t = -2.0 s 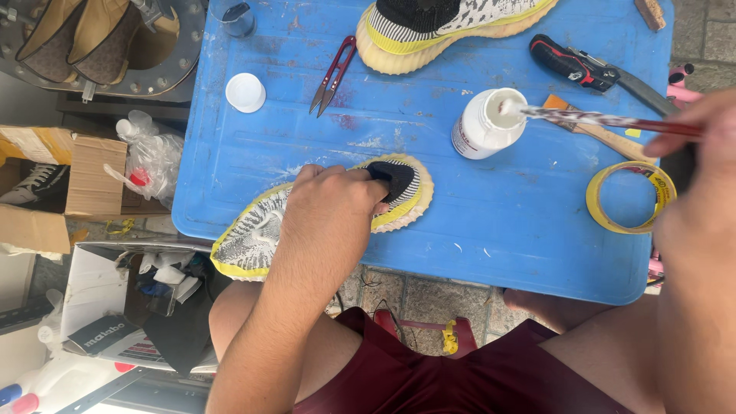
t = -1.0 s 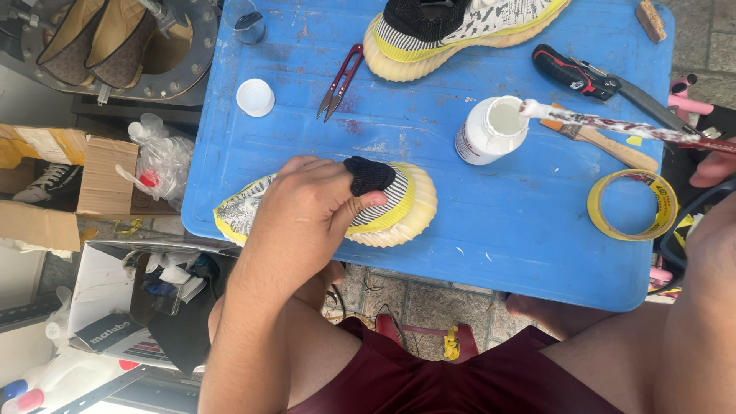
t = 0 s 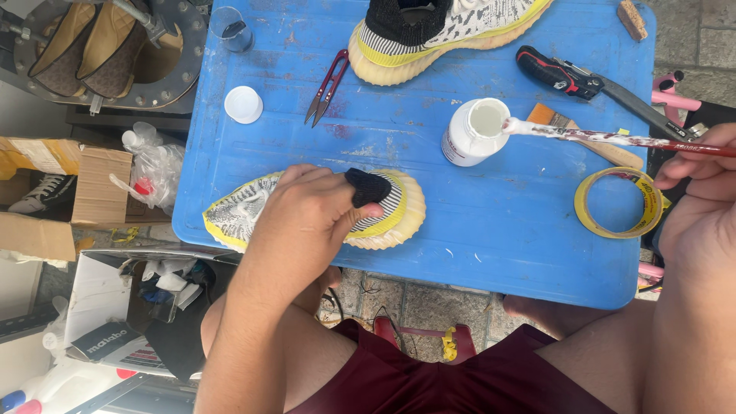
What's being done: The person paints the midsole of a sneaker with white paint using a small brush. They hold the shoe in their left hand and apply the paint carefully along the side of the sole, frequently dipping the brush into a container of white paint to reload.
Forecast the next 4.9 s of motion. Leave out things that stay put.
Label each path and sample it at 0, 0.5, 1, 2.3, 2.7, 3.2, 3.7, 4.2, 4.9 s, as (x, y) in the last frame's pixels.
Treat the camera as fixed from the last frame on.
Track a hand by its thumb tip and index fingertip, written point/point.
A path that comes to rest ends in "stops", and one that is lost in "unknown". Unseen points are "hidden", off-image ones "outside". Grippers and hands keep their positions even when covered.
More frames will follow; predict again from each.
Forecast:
white and black knit sneaker with yellow tape: (315, 209) (319, 208) (322, 212) (318, 197) (318, 196) (318, 199) (316, 198) (317, 192) (316, 199)
thin red-handled paintbrush: (638, 141) (635, 136) (631, 150) (534, 258) (548, 264) (551, 228) (550, 209) (563, 225) (570, 245)
left hand: (369, 208)/(360, 205) (397, 219)/(374, 216) (421, 205)/(379, 221) (405, 137)/(359, 158) (404, 138)/(360, 160) (409, 143)/(363, 162) (410, 146)/(369, 161) (412, 134)/(370, 148) (420, 154)/(379, 158)
right hand: (697, 140)/(676, 153) (690, 143)/(675, 154) (686, 155)/(674, 165) (589, 277)/(589, 260) (598, 272)/(604, 259) (614, 238)/(611, 230) (623, 211)/(620, 213) (623, 226)/(613, 226) (636, 241)/(633, 235)

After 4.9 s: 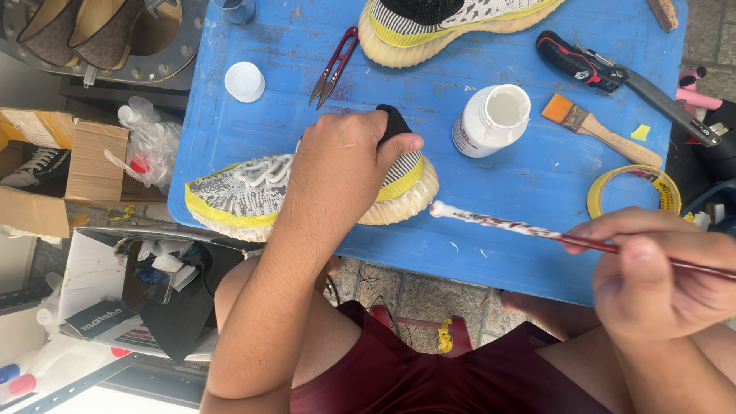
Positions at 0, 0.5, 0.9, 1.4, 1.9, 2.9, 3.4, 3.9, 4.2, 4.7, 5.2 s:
white and black knit sneaker with yellow tape: (315, 186) (331, 188) (333, 193) (345, 196) (362, 201) stops
thin red-handled paintbrush: (577, 241) (549, 249) (549, 242) (548, 235) (488, 253) (507, 246) (506, 260) (511, 258) (517, 261) (538, 277) (539, 284)
left hand: (425, 142)/(381, 146) (434, 153)/(395, 151) (384, 217)/(368, 181) (349, 169)/(328, 156) (360, 158)/(349, 165) stops
right hand: (647, 240)/(645, 234) (595, 257)/(596, 241) (592, 248)/(598, 233) (600, 268)/(596, 237) (495, 294)/(512, 261) (542, 270)/(545, 248) (544, 282)/(547, 258) (552, 288)/(552, 260) (555, 289)/(555, 262) (593, 301)/(578, 273) (604, 307)/(583, 279)

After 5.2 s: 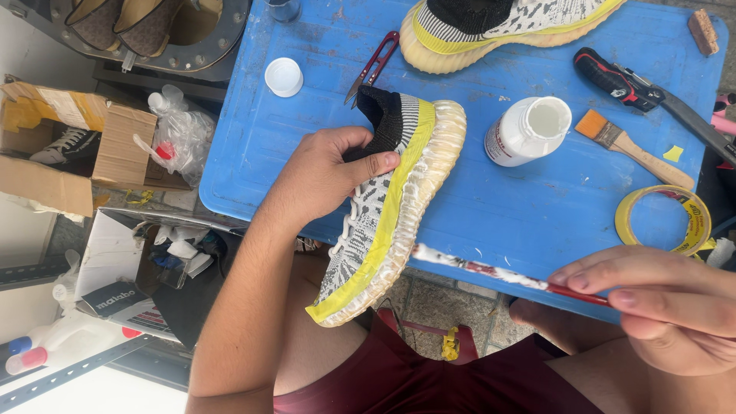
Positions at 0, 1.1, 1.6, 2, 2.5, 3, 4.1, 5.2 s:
thin red-handled paintbrush: (569, 293) (572, 231) (573, 213) (592, 204) (578, 203) (580, 205) (580, 213) (665, 177)
left hand: (397, 158)/(378, 165) (396, 159)/(380, 167) (395, 159)/(381, 165) (395, 159)/(383, 164) (393, 159)/(384, 164) (387, 156)/(383, 166) (372, 161)/(378, 170) (355, 155)/(361, 160)
right hand: (638, 321)/(615, 291) (615, 257)/(612, 241) (615, 240)/(624, 226) (623, 227)/(631, 216) (611, 223)/(625, 215) (608, 236)/(629, 226) (612, 243)/(626, 240) (719, 226)/(719, 217)

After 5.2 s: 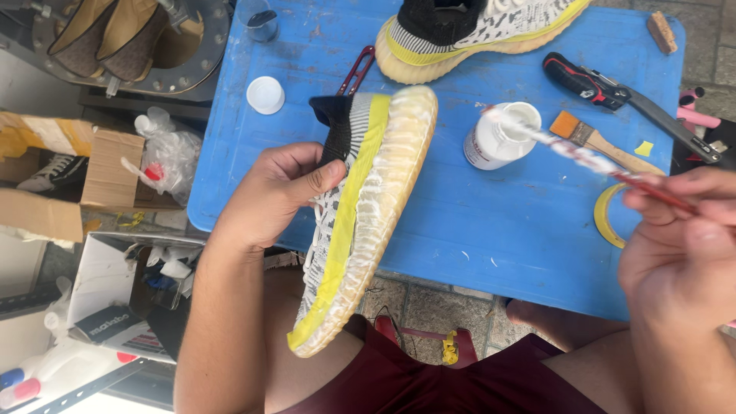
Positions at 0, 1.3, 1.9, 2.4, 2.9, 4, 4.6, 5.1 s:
white and black knit sneaker with yellow tape: (360, 210) (355, 219) (351, 222) (315, 215) (297, 208) (314, 209) (324, 205) (321, 202)
thin red-handled paintbrush: (627, 178) (671, 158) (666, 154) (651, 159) (581, 123) (648, 151) (601, 220) (579, 263)
left hand: (337, 169)/(344, 173) (341, 259)/(353, 256) (378, 304)/(361, 265) (277, 277)/(278, 253) (305, 248)/(271, 214) (326, 211)/(295, 170) (328, 205)/(295, 164) (325, 199)/(292, 165)
right hand: (678, 223)/(678, 214) (729, 186)/(734, 175) (731, 175)/outside (726, 182)/outside (567, 122)/(604, 113) (725, 188)/(686, 179) (671, 238)/(686, 232) (621, 286)/(644, 278)

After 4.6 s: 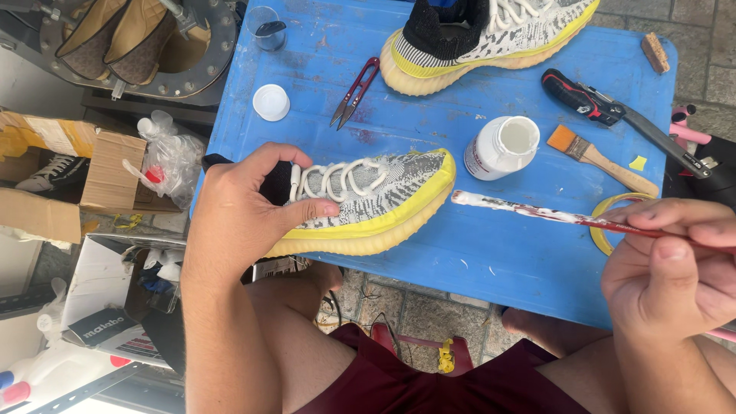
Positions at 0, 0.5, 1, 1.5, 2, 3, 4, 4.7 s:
white and black knit sneaker with yellow tape: (333, 207) (330, 204) (333, 204) (331, 203) (328, 202) (322, 198) (321, 198) (328, 203)
thin red-handled paintbrush: (604, 224) (584, 265) (580, 258) (575, 259) (558, 277) (649, 139) (621, 139) (567, 226)
right hand: (672, 242)/(686, 236) (626, 288)/(648, 280) (613, 276)/(650, 277) (591, 275)/(631, 281) (569, 283)/(608, 290) (712, 172)/(682, 174) (627, 140)/(640, 144) (591, 235)/(629, 227)

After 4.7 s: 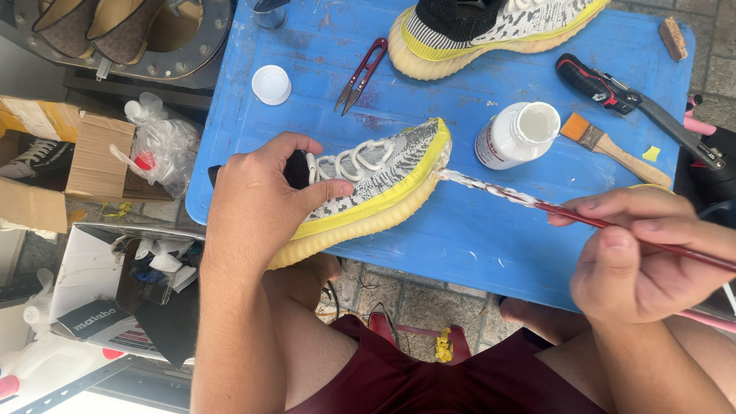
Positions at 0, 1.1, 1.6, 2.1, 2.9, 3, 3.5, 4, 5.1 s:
thin red-handled paintbrush: (587, 219) (581, 230) (592, 197) (585, 200) (569, 237) (574, 247) (564, 272) (564, 236) (549, 252)
left hand: (353, 189)/(314, 154) (351, 190)/(313, 154) (352, 190)/(314, 154) (351, 189)/(314, 155) (352, 189)/(316, 154) (353, 189)/(316, 153) (353, 188)/(315, 153) (353, 177)/(314, 155) (368, 184)/(321, 164)
right hand: (612, 228)/(652, 221) (607, 231)/(643, 224) (620, 204)/(651, 202) (622, 200)/(651, 201) (582, 239)/(623, 237) (594, 247)/(632, 247) (574, 286)/(602, 277) (583, 253)/(631, 253) (565, 267)/(591, 266)

